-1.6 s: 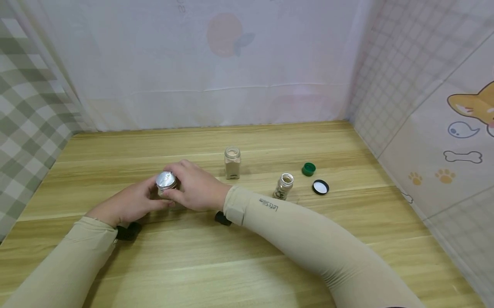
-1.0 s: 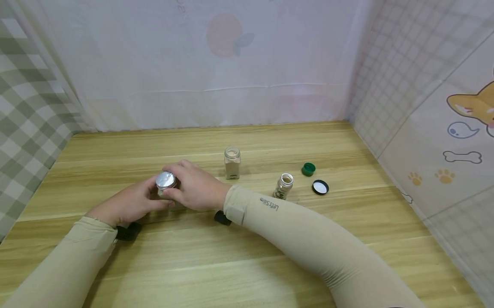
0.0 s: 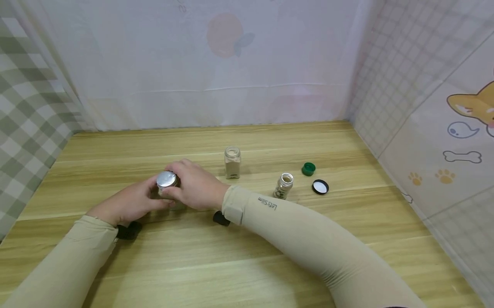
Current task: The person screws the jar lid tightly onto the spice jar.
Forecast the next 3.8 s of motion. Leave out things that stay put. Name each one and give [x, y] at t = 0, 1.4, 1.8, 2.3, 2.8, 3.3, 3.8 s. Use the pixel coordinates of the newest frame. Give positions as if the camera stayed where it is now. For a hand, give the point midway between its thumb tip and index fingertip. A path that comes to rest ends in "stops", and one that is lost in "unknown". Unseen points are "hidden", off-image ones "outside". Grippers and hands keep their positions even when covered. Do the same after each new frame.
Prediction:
right hand: [166, 183] [166, 184] [167, 184] [167, 183] [167, 184] [170, 183] [180, 165]

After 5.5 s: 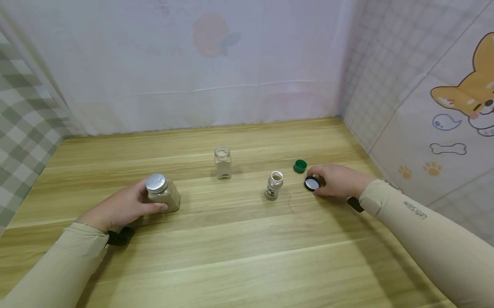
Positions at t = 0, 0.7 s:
left hand: [171, 197] [155, 176]

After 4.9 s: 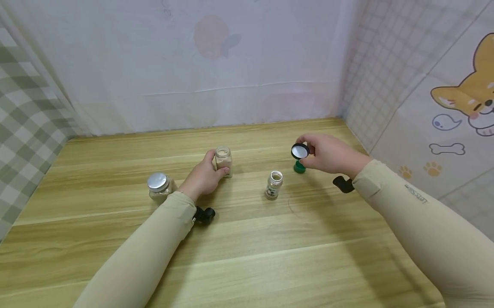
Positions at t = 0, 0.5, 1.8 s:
black lid with white liner: [300, 151] [273, 144] [240, 148]
right hand: [305, 155] [279, 148] [247, 152]

